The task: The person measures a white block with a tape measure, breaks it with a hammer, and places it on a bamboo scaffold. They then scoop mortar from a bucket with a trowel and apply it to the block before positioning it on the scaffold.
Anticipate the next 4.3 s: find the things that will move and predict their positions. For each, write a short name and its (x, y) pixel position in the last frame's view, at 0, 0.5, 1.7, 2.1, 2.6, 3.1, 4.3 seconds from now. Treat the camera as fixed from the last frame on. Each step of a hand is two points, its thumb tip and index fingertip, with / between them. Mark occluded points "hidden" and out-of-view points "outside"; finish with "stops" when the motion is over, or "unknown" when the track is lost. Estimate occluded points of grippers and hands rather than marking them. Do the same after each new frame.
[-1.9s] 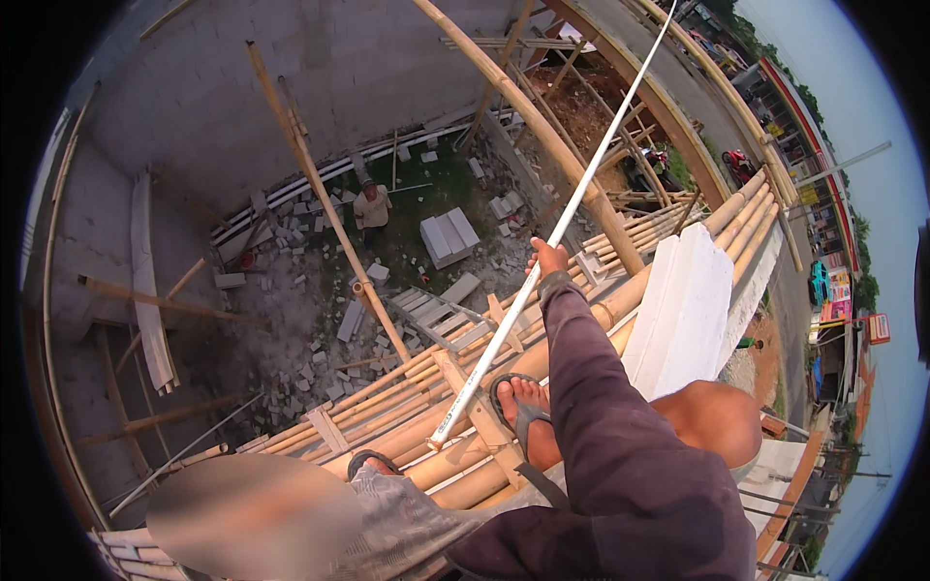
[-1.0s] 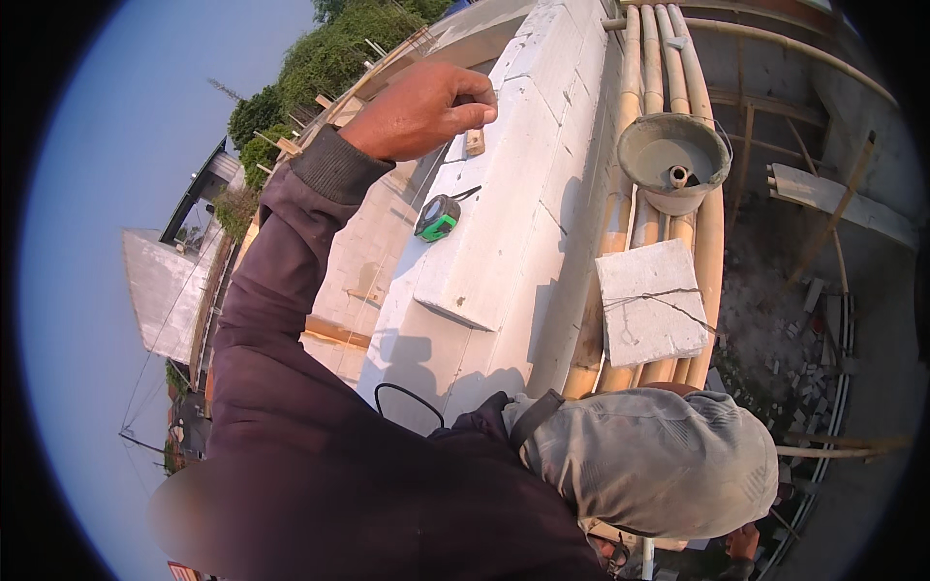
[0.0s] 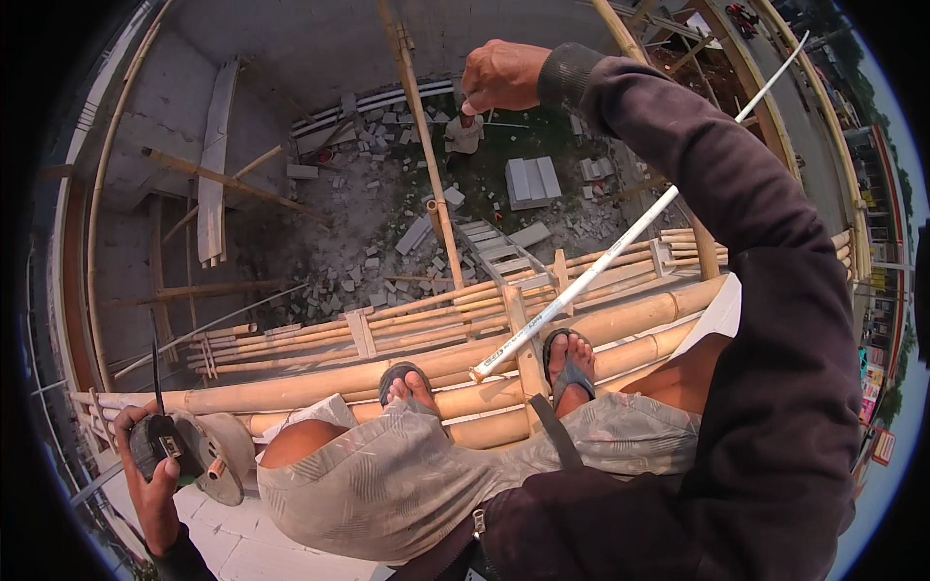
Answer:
green tape measure: (164, 446) (535, 116) hidden hidden outside outside outside
left hand: (167, 457)/(141, 402) (527, 25)/(543, 59) outside unknown
right hand: (467, 105)/(479, 99) (565, 210)/(588, 115) unknown

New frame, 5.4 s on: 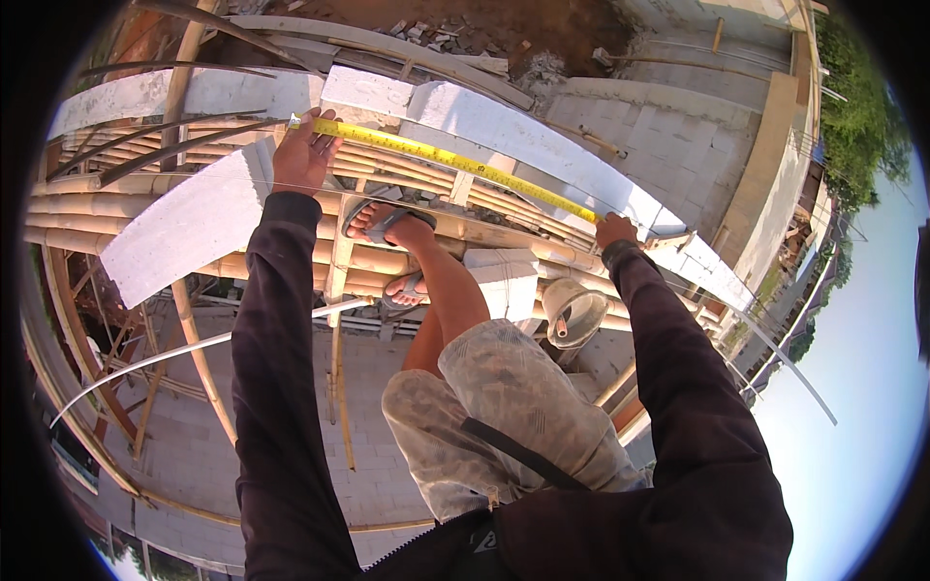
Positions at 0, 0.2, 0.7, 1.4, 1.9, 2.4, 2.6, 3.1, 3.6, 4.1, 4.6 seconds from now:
left hand: (304, 116)/(317, 110) (304, 107)/(316, 100) (279, 116)/(298, 104) (267, 117)/(288, 108) (266, 116)/(284, 109) (267, 117)/(284, 109) (266, 117)/(284, 108) (279, 116)/(294, 105) (296, 117)/(314, 108) stops

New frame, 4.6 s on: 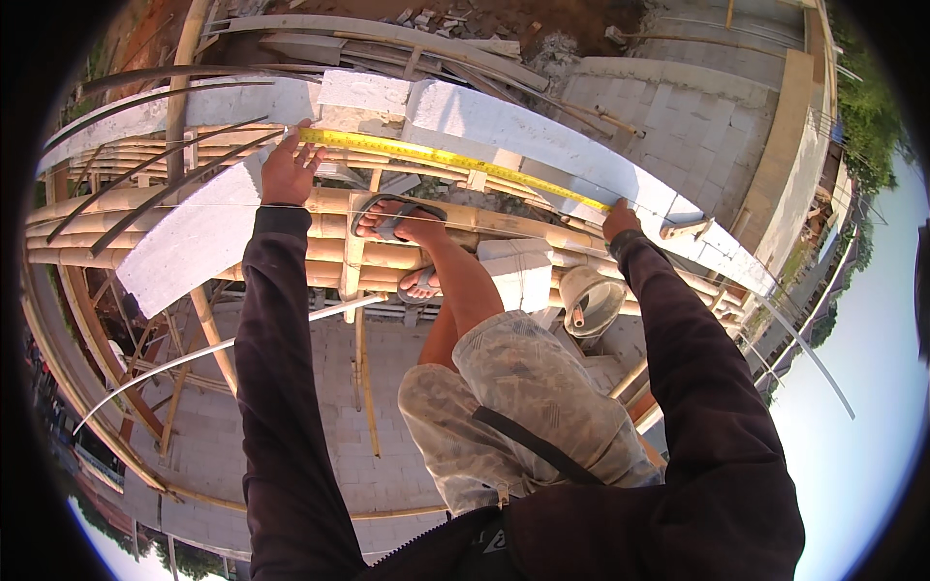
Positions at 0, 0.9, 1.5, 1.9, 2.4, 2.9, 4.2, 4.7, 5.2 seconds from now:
left hand: (291, 131)/(307, 122) (305, 133)/(316, 123) (317, 125)/(329, 119) (345, 128)/(355, 123) (378, 245)/(381, 240) (392, 313)/(389, 320) (479, 339)/(485, 336) (522, 303)/(525, 301) (551, 247)/(559, 244)
right hand: (612, 215)/(617, 205) (616, 214)/(623, 204) (621, 212)/(628, 200) (611, 219)/(626, 210) (602, 200)/(626, 173) (603, 142)/(610, 122) (219, 14)/(235, 3) outside (158, 15)/outside

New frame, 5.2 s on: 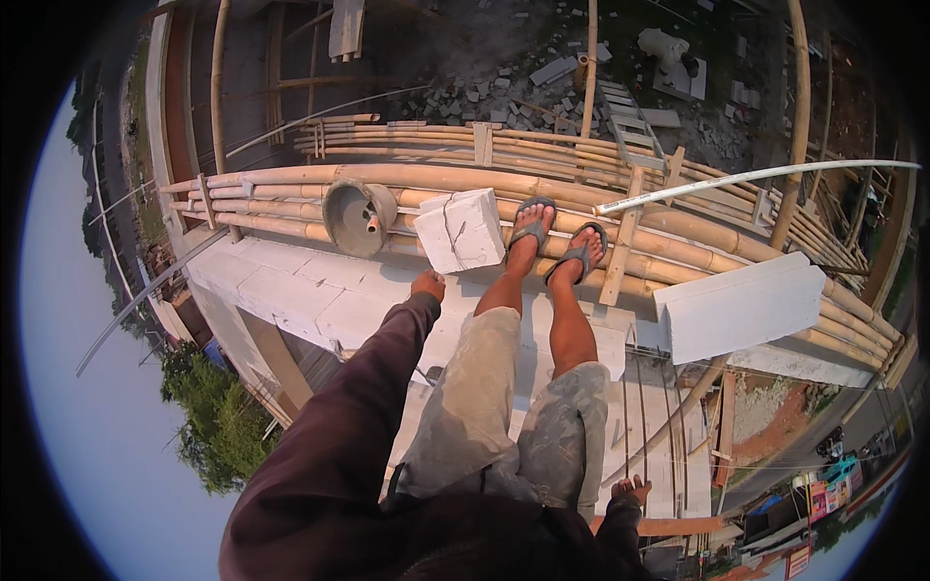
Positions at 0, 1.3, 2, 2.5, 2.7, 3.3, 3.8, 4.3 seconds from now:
square white block: (458, 232) (456, 238) (573, 252) (674, 263) stops
square white block: (468, 202) (489, 233) (525, 195) (647, 243) (655, 227) hidden hidden hidden
twisted tie wire: (449, 227) (454, 233) (578, 268) (691, 267) (692, 259) (687, 284) (695, 292) (691, 296)
left hand: (444, 280)/(437, 281) (445, 247)/(443, 262) (563, 272)/(545, 275) (683, 267)/(670, 261) (689, 256)/(676, 251) (681, 266)/(678, 269) (688, 273)/(687, 277) (690, 280)/(694, 287)
right hand: (652, 482)/(637, 477) (648, 490)/(638, 482) (633, 476)/(623, 465) (631, 473)/(618, 462) (633, 475)/(620, 464) (637, 484)/(622, 473) (677, 283)/(681, 282) (656, 282)/(651, 285)

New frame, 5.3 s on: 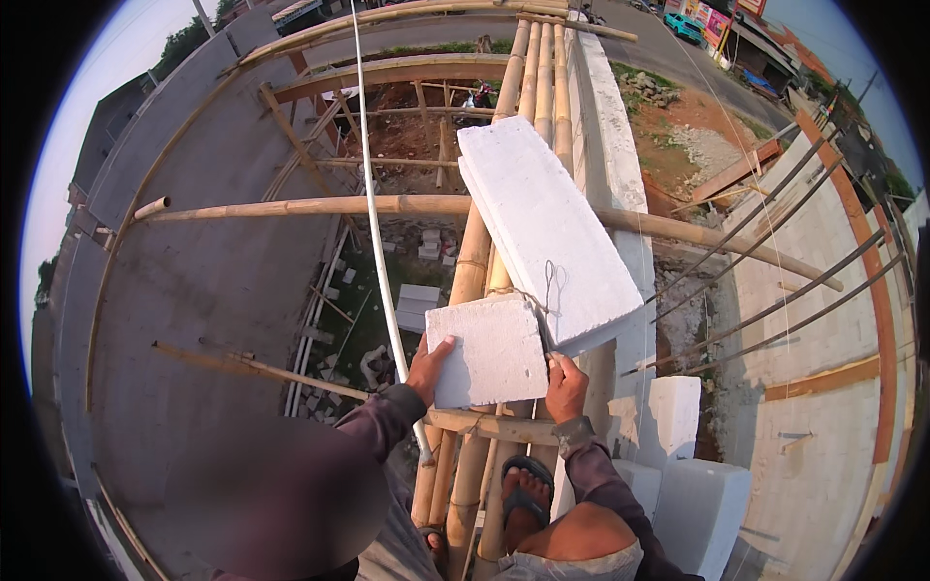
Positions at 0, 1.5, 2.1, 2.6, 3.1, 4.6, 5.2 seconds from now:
square white block: (487, 352) (683, 414) (695, 428) (675, 421) (629, 254) (560, 223) (560, 223)
square white block: hidden (510, 359) (482, 346) (483, 347) (478, 346) (470, 320) (486, 378)
twisted tie wire: (543, 302) (543, 302) (543, 302) (543, 302) (543, 302) (522, 277) (548, 300)
left hand: (452, 342)/(442, 331) (542, 317)/(544, 289) (490, 344)/(484, 305) (460, 329)/(445, 289) (453, 325)/(446, 328) (462, 323)/(417, 279) (440, 425)/(413, 299)
right hand: (554, 363)/(552, 356) (693, 436)/(746, 403) (702, 439)/(753, 410) (678, 428)/(725, 400) (684, 274)/(692, 262) (540, 290)/(545, 276) (615, 382)/(602, 323)

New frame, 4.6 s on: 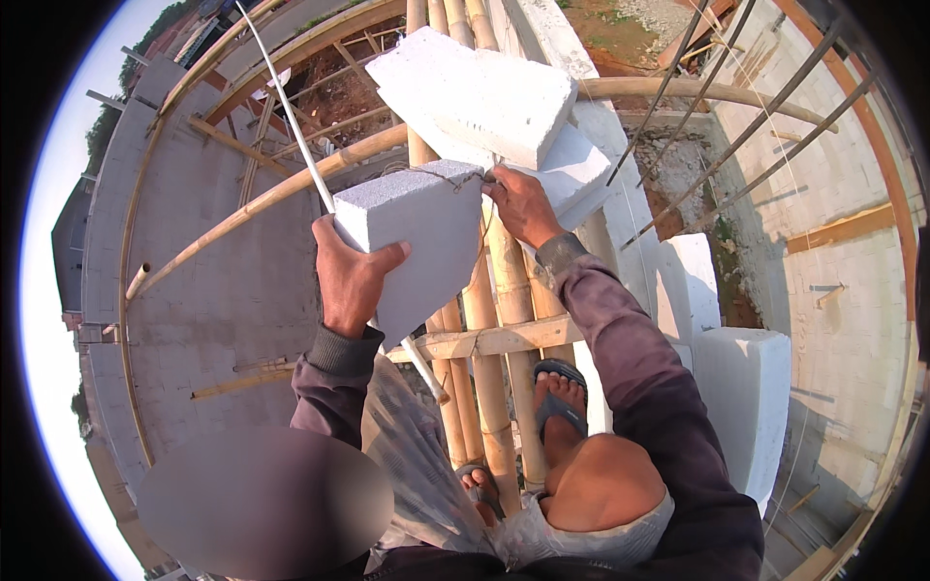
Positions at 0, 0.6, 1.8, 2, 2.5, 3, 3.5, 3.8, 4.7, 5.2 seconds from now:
square white block: (414, 240) (434, 295) (698, 291) (683, 280) (665, 284) (655, 286) stops
twisted tie wire: (465, 177) (493, 190) stops
left hand: (400, 246)/(346, 221) (371, 362)/(317, 243) (625, 270)/(626, 273) (617, 267)/(620, 271) (627, 269)/(624, 279) (638, 287)/(636, 302) (640, 290)/(624, 299) (642, 291)/(623, 300) (641, 316)/(642, 314) (643, 308)/(635, 303)
right hand: (488, 184)/(491, 168) (570, 257)/(546, 193) (711, 314)/(758, 272) (688, 304)/(734, 262) (665, 292)/(701, 259) (657, 296)/(687, 262) (677, 297)/(687, 276) (689, 297)/(699, 278) (690, 283)/(697, 267) (669, 286)/(694, 264)

